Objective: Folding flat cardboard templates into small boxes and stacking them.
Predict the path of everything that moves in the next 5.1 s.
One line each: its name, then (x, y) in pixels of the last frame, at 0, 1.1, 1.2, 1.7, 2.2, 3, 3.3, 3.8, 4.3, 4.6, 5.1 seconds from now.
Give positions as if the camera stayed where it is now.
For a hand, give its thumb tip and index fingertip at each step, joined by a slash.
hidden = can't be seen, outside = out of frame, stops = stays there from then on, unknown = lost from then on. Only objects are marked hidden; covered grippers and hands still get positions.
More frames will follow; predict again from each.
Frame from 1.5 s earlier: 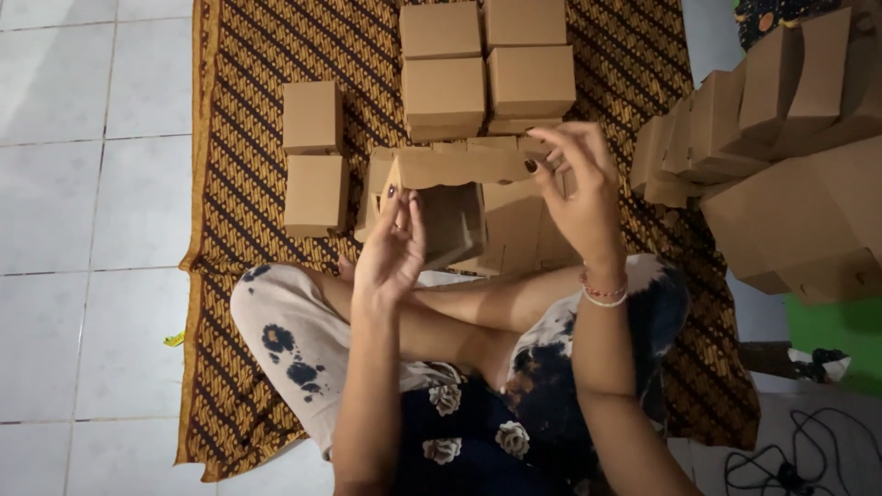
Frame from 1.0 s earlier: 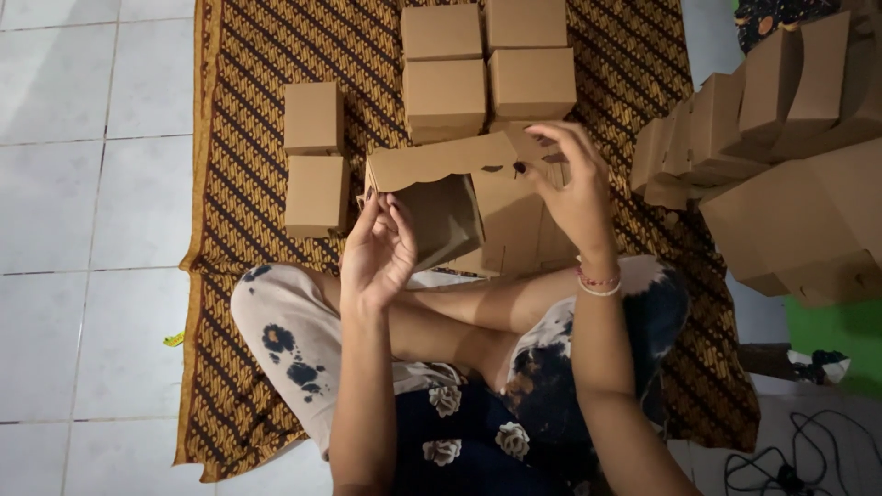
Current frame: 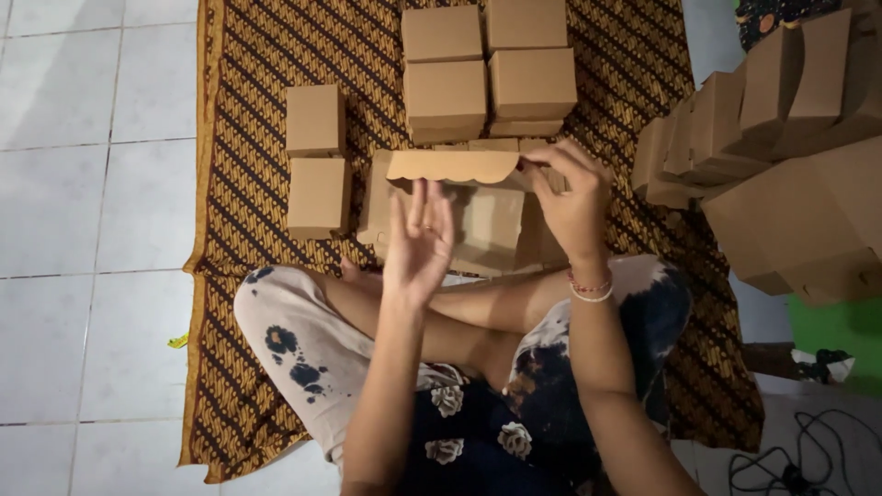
brown cardboard box with scalloped lid: (459, 204) (452, 201) (448, 200) (441, 200) (437, 199) (434, 199) (429, 196) (429, 200) (418, 200) (417, 203) (474, 200)
left hand: (390, 197)/(416, 183) (459, 200)/(452, 192) (459, 199)/(453, 190) (460, 204)/(453, 187) (464, 208)/(456, 187) (466, 203)/(459, 188) (458, 204)/(453, 188) (467, 212)/(458, 184) (467, 211)/(454, 180) (474, 218)/(471, 188) (446, 228)/(461, 212)
right hand: (529, 161)/(526, 156) (503, 172)/(502, 171) (503, 172)/(503, 171) (497, 173)/(502, 170) (487, 179)/(495, 176) (479, 184)/(487, 182) (479, 190)/(482, 184) (482, 186)/(484, 183) (477, 189)/(475, 187) (482, 181)/(485, 187) (554, 148)/(552, 152)

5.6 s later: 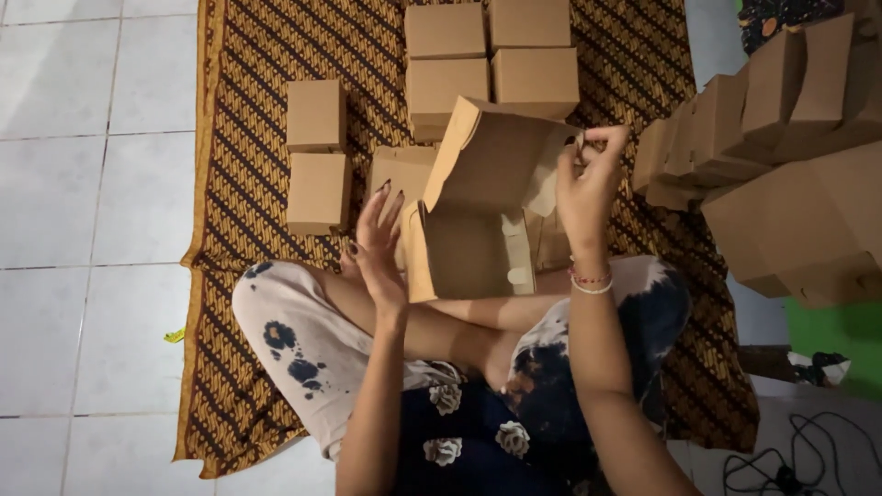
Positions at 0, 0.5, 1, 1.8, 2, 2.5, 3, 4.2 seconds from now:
brown cardboard box with scalloped lid: (482, 204) (491, 198) (478, 189) (480, 203) (474, 203) (454, 206) (425, 211) (410, 196)
left hand: (353, 249)/(382, 191) (399, 239)/(418, 185) (428, 234)/(402, 176) (401, 320)/(406, 198) (427, 310)/(381, 193) (395, 282)/(374, 235) (387, 237)/(364, 199) (399, 222)/(370, 203)
right hand: (581, 144)/(588, 137) (589, 146)/(595, 138) (578, 152)/(587, 135) (580, 153)/(579, 96) (578, 160)/(577, 103) (572, 173)/(553, 127) (506, 197)/(515, 155) (495, 189)/(471, 163)

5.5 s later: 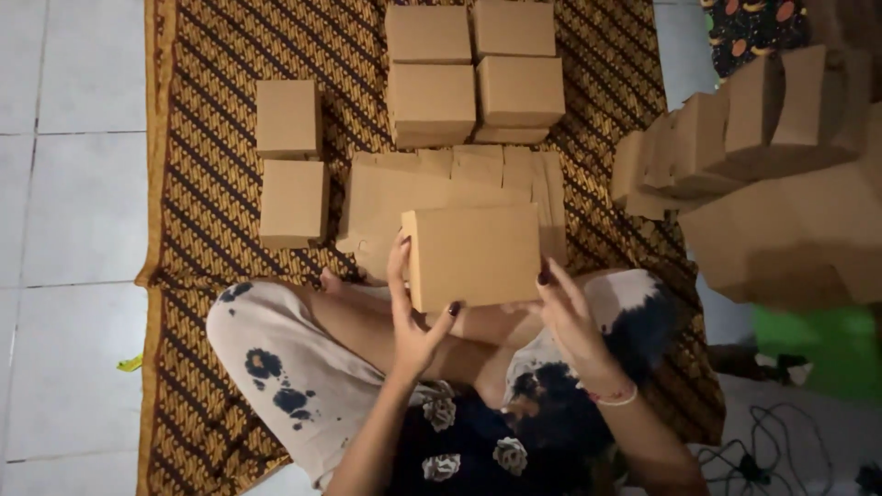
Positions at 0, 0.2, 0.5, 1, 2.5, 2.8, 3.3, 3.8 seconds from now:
brown cardboard box with scalloped lid: (473, 256) (495, 214) (562, 54) (528, 15) (521, 21) stops
brown die-cut cardboard box template: (434, 200) (434, 200) (434, 200) (434, 200) (434, 200) (434, 200) (432, 223) (508, 247)
left hand: (462, 301)/(403, 240) (480, 304)/(426, 242) (504, 325)/(505, 290) (502, 324)/(496, 289) (503, 319)/(501, 287) (502, 317)/(500, 285) (505, 327)/(503, 294) (487, 321)/(454, 282)
right hand: (544, 279)/(540, 250) (561, 232)/(568, 203) (610, 89)/(620, 78) (575, 29)/(572, 18) (522, 160)/(537, 157) (513, 207)/(528, 211) (510, 210)/(519, 201) (512, 191)/(503, 176)

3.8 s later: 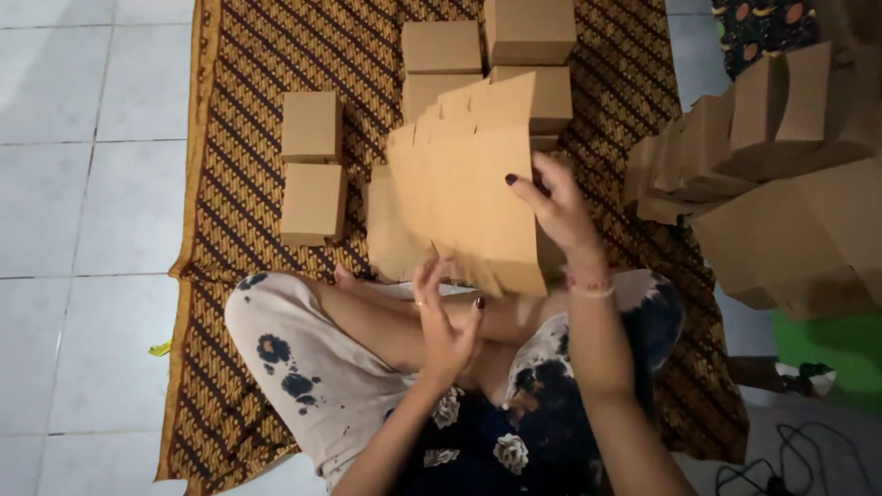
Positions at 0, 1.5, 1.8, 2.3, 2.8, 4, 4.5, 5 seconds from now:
brown die-cut cardboard box template: (466, 186) (499, 237) (442, 251) (441, 263) (382, 228) (369, 234) (382, 226) (388, 206)
left hand: (481, 300)/(451, 262) (410, 282)/(383, 268) (384, 266)/(403, 304) (406, 268)/(414, 281) (427, 256)/(422, 232) (447, 246)/(445, 230) (449, 244)/(448, 225) (441, 241)/(435, 215)
right hand: (506, 180)/(499, 166) (534, 199)/(548, 208) (479, 255)/(494, 262) (494, 236)/(497, 239) (488, 207)/(496, 209) (474, 210)/(479, 214) (471, 211)/(480, 215) (463, 221)/(468, 222)

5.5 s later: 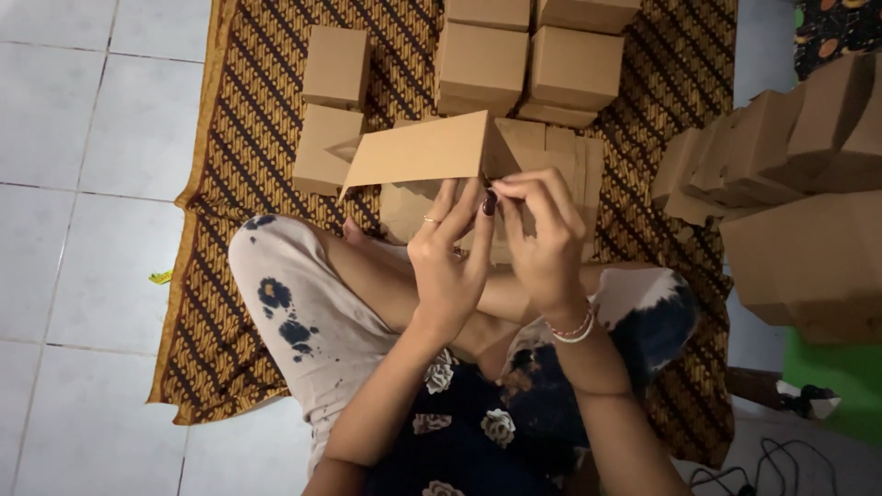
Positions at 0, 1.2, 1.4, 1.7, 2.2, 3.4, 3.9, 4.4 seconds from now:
brown die-cut cardboard box template: (430, 156) (491, 152) (485, 165) (468, 177) (507, 170) (460, 209) (455, 199) (450, 194)
left hand: (484, 210)/(475, 175) (414, 191)/(419, 169) (451, 202)/(435, 171) (508, 257)/(501, 243) (510, 258)/(512, 240) (507, 207)/(509, 218) (504, 206)/(511, 211) (499, 207)/(509, 212)
right hand: (497, 185)/(494, 184) (605, 152)/(609, 156) (593, 157)/(606, 133) (528, 226)/(542, 189) (503, 246)/(493, 241) (531, 190)/(529, 195) stops

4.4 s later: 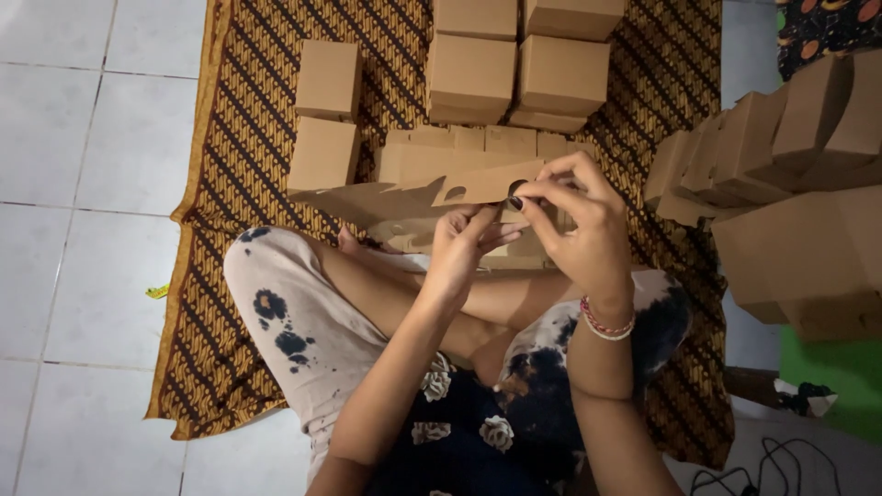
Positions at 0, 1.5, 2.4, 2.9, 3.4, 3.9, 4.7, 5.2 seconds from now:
brown die-cut cardboard box template: (441, 200) (440, 197) (430, 192) (431, 191) (456, 198) (454, 213) (478, 206) (486, 181)
left hand: (491, 211)/(501, 215) (505, 219)/(499, 228) (475, 204)/(458, 229) (478, 199)/(478, 222) (507, 228)/(515, 245) (509, 239)/(505, 227) (434, 204)/(450, 192) (458, 200)/(455, 180)
right hand: (522, 195)/(519, 198) (524, 197)/(520, 198) (519, 196)/(516, 200) (515, 209)/(518, 199) (503, 216)/(485, 209) (509, 206)/(500, 207) (533, 194)/(527, 198) (547, 169)/(541, 173)

